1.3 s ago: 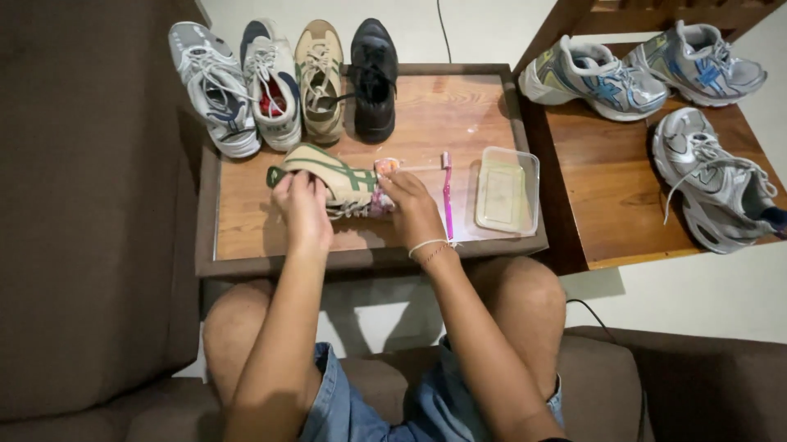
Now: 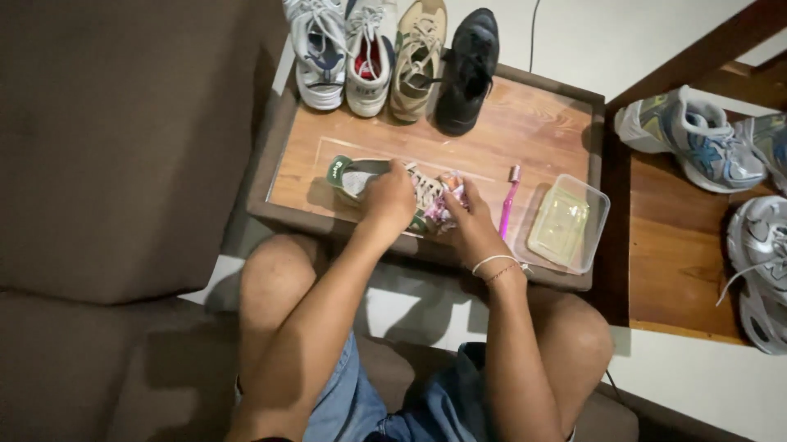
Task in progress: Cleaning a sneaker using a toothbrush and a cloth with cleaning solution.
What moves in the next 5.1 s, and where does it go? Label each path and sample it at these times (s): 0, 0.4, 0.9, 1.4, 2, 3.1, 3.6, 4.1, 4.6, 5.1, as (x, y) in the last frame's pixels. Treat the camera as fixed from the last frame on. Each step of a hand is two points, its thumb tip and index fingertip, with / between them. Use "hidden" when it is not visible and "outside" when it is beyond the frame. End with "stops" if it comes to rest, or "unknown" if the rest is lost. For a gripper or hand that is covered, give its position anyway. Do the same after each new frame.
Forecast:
beige sneaker with green stripes: (396, 194) (394, 192) (394, 194) (401, 193) (403, 197) (416, 178) (415, 180) (420, 181) (417, 184) (414, 185)
pink patterned cloth: (450, 200) (436, 201) (437, 199) (441, 201) (465, 200) (426, 173) (469, 178) (447, 183) (464, 181) (462, 184)
left hand: (404, 189)/(391, 165) (400, 192)/(390, 167) (404, 194)/(388, 171) (405, 184)/(385, 166) (413, 182)/(393, 171) (414, 157)/(403, 166) (420, 170)/(399, 164) (419, 194)/(406, 170) (414, 188)/(405, 170) (414, 197)/(405, 177)
right hand: (441, 202)/(456, 172) (446, 218)/(439, 174) (428, 202)/(438, 178) (428, 210)/(438, 196) (463, 203)/(458, 191) (428, 190)/(424, 162) (473, 191)/(476, 169) (440, 200)/(449, 176) (467, 197)/(469, 173) (467, 198)/(469, 176)

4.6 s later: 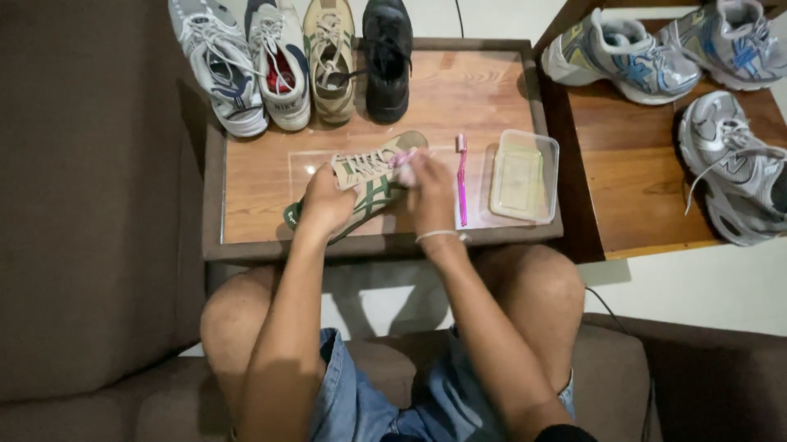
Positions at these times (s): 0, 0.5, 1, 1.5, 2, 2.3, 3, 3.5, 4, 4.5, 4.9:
beige sneaker with green stripes: (359, 184) (357, 186) (359, 186) (366, 171) (369, 190) (374, 193) (376, 187) (378, 181) (377, 192) (379, 190) (382, 187)
pink patterned cloth: (407, 167) (408, 169) (399, 179) (432, 142) (389, 161) (350, 198) (396, 159) (350, 184) (361, 169) (322, 178) (318, 195)
left hand: (356, 189)/(345, 173) (359, 198)/(347, 180) (363, 168)/(352, 175) (369, 190)/(364, 179) (396, 201)/(385, 191) (387, 212)/(382, 204) (386, 203)/(384, 203) (355, 205)/(354, 201) (351, 212)/(350, 210) (354, 204)/(355, 196) (353, 212)/(352, 207)
right hand: (416, 181)/(409, 157) (417, 182)/(411, 160) (396, 192)/(391, 172) (434, 158)/(439, 124) (397, 171)/(383, 145) (348, 208)/(330, 199) (411, 177)/(393, 154) (346, 189)/(336, 174) (367, 177)/(353, 169) (340, 171)/(324, 155) (351, 224)/(320, 202)

